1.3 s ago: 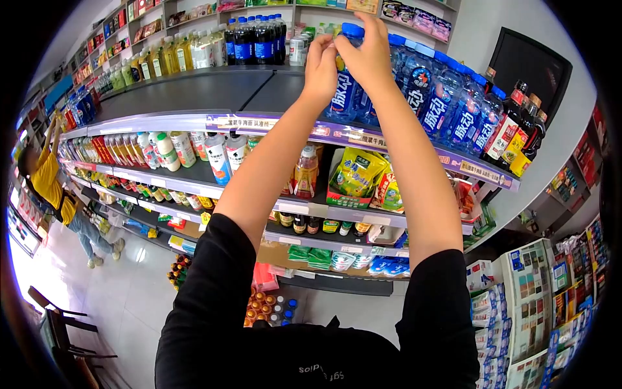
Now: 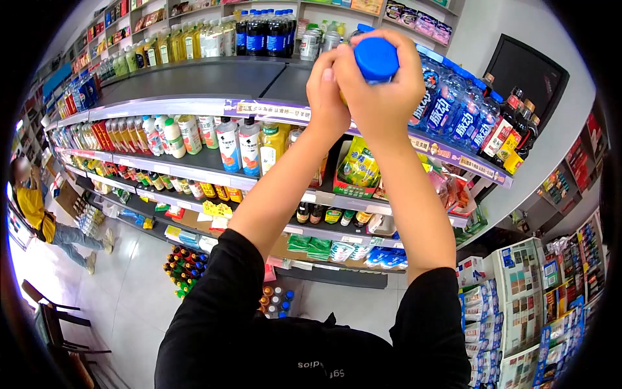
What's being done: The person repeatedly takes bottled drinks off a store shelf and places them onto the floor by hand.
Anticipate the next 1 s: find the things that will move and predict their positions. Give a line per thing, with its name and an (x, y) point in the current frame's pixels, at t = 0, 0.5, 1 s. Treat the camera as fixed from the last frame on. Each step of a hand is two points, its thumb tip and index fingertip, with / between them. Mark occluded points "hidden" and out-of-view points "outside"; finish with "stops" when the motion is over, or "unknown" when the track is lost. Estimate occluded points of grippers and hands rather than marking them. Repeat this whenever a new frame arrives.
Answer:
blue-capped blue drink bottle: (369, 78) (284, 201) (273, 275)
left hand: (330, 67)/(347, 56) (262, 189)/(291, 180) (265, 270)/(273, 265)
right hand: (344, 51)/(364, 41) (266, 204)/(285, 187) (263, 271)/(273, 263)

